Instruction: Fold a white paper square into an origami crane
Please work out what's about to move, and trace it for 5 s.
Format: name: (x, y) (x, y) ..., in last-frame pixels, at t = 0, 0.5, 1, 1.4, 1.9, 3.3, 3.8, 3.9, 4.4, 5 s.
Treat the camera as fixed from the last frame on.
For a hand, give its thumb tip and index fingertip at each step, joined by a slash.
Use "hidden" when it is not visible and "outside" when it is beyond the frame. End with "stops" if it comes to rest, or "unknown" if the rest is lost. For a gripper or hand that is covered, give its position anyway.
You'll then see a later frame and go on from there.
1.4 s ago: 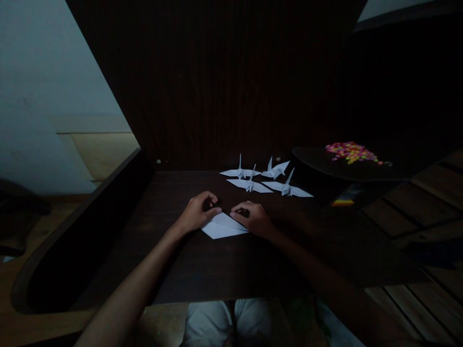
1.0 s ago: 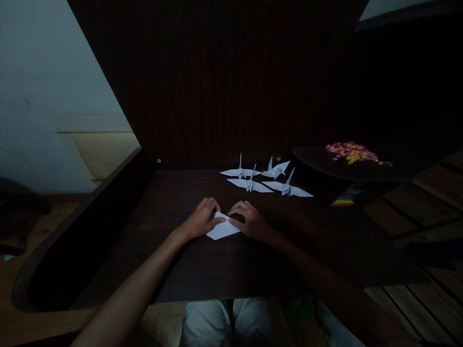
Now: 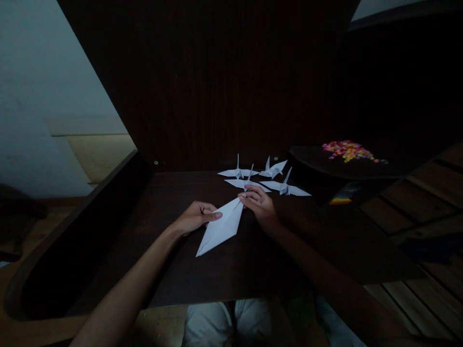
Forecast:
white diamond-shaped folded paper: (224, 224) (226, 214) (227, 213) (227, 211) (233, 219) (224, 199) (220, 208) (222, 210) (223, 214) (223, 214)
left hand: (223, 217)/(220, 219) (224, 211)/(222, 213) (229, 215)/(228, 214) (228, 212)/(228, 210) (233, 244)/(231, 237) (200, 201)/(195, 204) (215, 208)/(218, 202) (218, 213)/(222, 206) (223, 227)/(226, 218) (223, 220)/(225, 220)
right hand: (240, 198)/(245, 188) (230, 213)/(232, 215) (229, 216)/(227, 214) (229, 210)/(232, 218) (233, 205)/(237, 216) (247, 193)/(249, 194) (242, 204)/(243, 206) (243, 206)/(243, 209) (230, 224)/(224, 220) (228, 220)/(227, 223)

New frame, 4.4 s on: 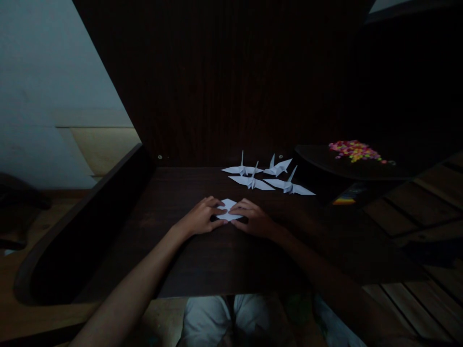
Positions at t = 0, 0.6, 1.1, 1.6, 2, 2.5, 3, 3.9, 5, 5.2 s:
left hand: (226, 223)/(229, 214) (226, 216)/(228, 216) (225, 217)/(226, 218) (226, 219)/(223, 223) (227, 219)/(223, 222) (225, 219)/(220, 223) stops
right hand: (233, 220)/(227, 216) (231, 217)/(230, 219) (232, 215)/(236, 218) (233, 219)/(237, 223) stops

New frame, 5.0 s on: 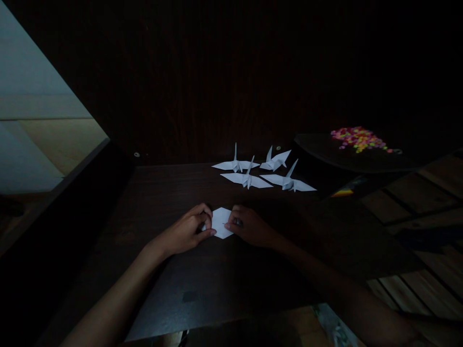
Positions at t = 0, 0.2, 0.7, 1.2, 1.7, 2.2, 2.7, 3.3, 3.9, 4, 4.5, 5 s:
white diamond-shaped folded paper: (221, 223) (222, 223) (221, 223) (222, 223) (223, 222) (223, 221) (217, 233) (219, 226) stops
left hand: (215, 231)/(212, 233) (214, 229)/(212, 233) (215, 227)/(213, 232) (219, 226)/(210, 231) (219, 226)/(217, 225) (212, 232)/(227, 225) (223, 240)/(221, 233) (220, 227)/(226, 221) stops
right hand: (227, 226)/(232, 229) (227, 226)/(232, 228) (228, 225)/(232, 228) (228, 227)/(232, 228) (235, 229)/(233, 226) (239, 220)/(235, 223) (234, 214)/(234, 217) (227, 223)/(220, 216) (230, 219)/(220, 209) (231, 218)/(223, 204) (229, 217)/(221, 211) (227, 231)/(222, 211)

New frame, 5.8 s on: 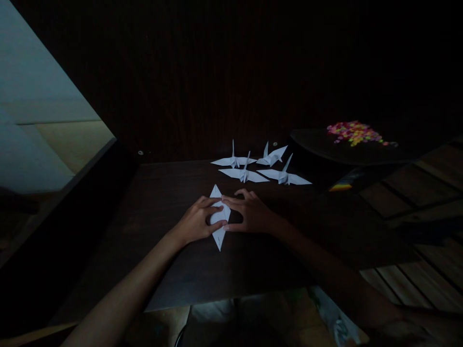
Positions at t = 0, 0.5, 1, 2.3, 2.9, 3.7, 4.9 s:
left hand: (224, 223)/(225, 211) (223, 227)/(224, 209) (223, 228)/(223, 213) (215, 211)/(209, 204) (212, 209)/(204, 210) (212, 207)/(217, 202) (219, 223)/(222, 217)
right hand: (226, 230)/(219, 201) (230, 218)/(219, 202) (228, 211)/(220, 202) (223, 212)/(219, 208) (224, 216)/(219, 216) (221, 216)/(216, 217) (226, 219)/(217, 216)

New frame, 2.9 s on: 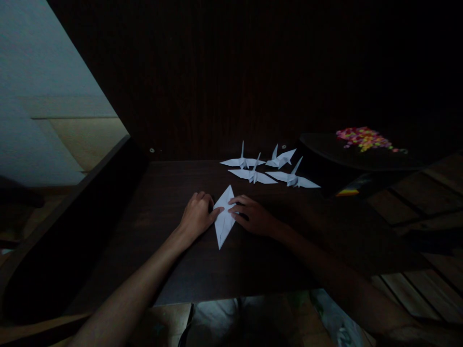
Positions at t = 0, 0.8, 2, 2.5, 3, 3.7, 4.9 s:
left hand: (221, 208)/(213, 209) (221, 206)/(226, 201) (228, 222)/(231, 216) (227, 222)/(233, 217) (228, 223)/(231, 220) (228, 223)/(232, 221) (225, 219)/(227, 226)

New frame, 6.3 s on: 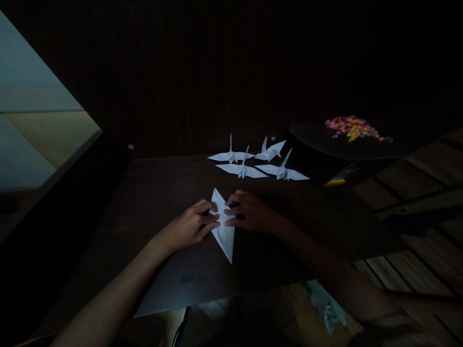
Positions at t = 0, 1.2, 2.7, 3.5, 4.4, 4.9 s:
left hand: (219, 226)/(224, 224) (216, 218)/(215, 219) (216, 216)/(214, 217) (216, 216)/(218, 210) (217, 217)/(218, 212) (223, 218)/(217, 213)
right hand: (226, 225)/(225, 216) (223, 221)/(223, 220) (222, 220)/(222, 212) (223, 220)/(222, 213) (233, 224)/(233, 222) (242, 222)/(236, 223)

